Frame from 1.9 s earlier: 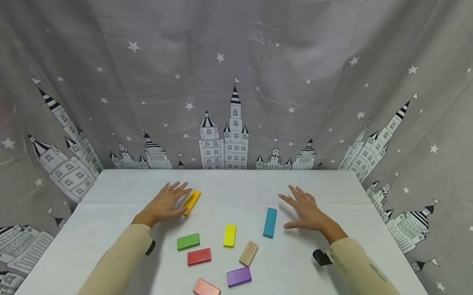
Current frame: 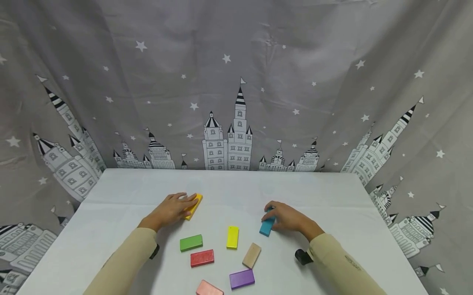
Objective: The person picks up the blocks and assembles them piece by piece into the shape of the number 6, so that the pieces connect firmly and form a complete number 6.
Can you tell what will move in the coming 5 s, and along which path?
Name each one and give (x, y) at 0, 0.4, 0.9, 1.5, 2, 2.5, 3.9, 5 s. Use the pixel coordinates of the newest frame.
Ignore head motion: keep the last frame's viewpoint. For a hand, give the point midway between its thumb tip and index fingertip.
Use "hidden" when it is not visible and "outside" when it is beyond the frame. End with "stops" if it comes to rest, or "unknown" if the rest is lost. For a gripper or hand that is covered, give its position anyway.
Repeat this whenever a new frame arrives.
teal block: (268, 222) (259, 216) (246, 207) (229, 197) (216, 191) (208, 189) stops
right hand: (257, 224) (250, 216) (237, 208) (222, 197) (209, 192) (201, 189) (207, 204) (181, 246)

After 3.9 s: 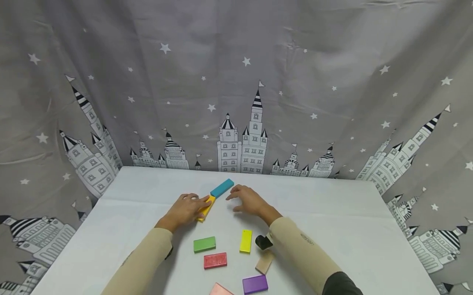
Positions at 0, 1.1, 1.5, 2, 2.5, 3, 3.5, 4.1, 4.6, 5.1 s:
green block: (205, 244) (205, 244) (204, 245) (206, 239) (208, 227) stops
right hand: (221, 206) (195, 247) (193, 250) (194, 242) (196, 231) (197, 230) (204, 229) (207, 251) (201, 268) (203, 262)

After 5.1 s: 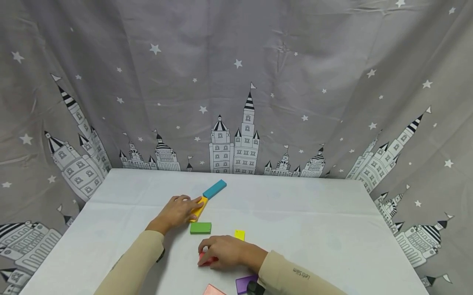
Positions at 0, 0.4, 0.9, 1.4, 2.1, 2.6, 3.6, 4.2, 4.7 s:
red block: (209, 258) (216, 246) (222, 234) (221, 228) stops
right hand: (195, 264) (202, 253) (208, 239) (207, 233) (206, 232) (222, 236) (223, 245) (223, 244) (244, 252)

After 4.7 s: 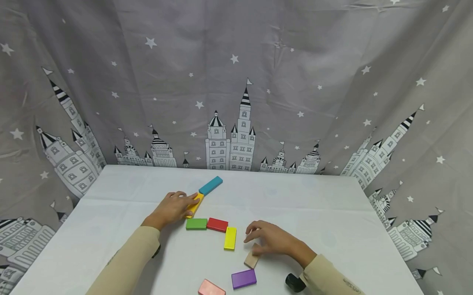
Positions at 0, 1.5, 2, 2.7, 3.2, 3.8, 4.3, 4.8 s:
tan wooden block: (253, 257) (229, 265) (219, 263) (217, 260) (218, 261) hidden hidden hidden
pink block: (211, 288) (211, 288) (211, 288) (211, 288) (211, 288) (211, 290) (199, 284) (192, 263)
right hand: (239, 247) (220, 266) (210, 264) (208, 263) (204, 266) outside (188, 287) (181, 268)

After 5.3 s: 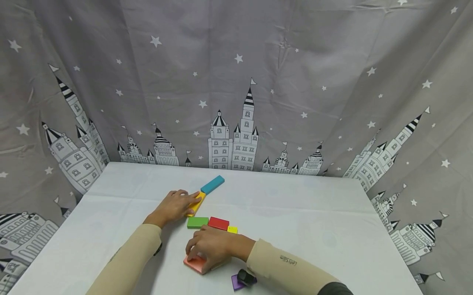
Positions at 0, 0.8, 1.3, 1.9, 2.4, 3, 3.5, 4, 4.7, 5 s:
purple block: (240, 282) (240, 282) (243, 280) (244, 280) (211, 260) (183, 248) stops
right hand: (185, 268) (210, 271) (232, 291) (234, 289) (200, 266) (171, 250) (163, 249) (163, 251) (165, 250) (168, 248)

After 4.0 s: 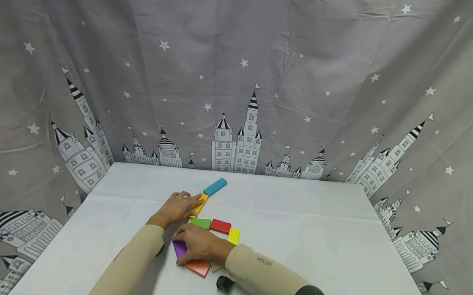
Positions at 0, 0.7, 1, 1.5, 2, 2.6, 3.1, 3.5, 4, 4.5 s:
left hand: (192, 207) (192, 207) (192, 207) (193, 206) (192, 206) (193, 206) (193, 201) (179, 220) (178, 247) (178, 251)
right hand: (166, 251) (167, 250) (170, 248) (181, 260) (181, 266) stops

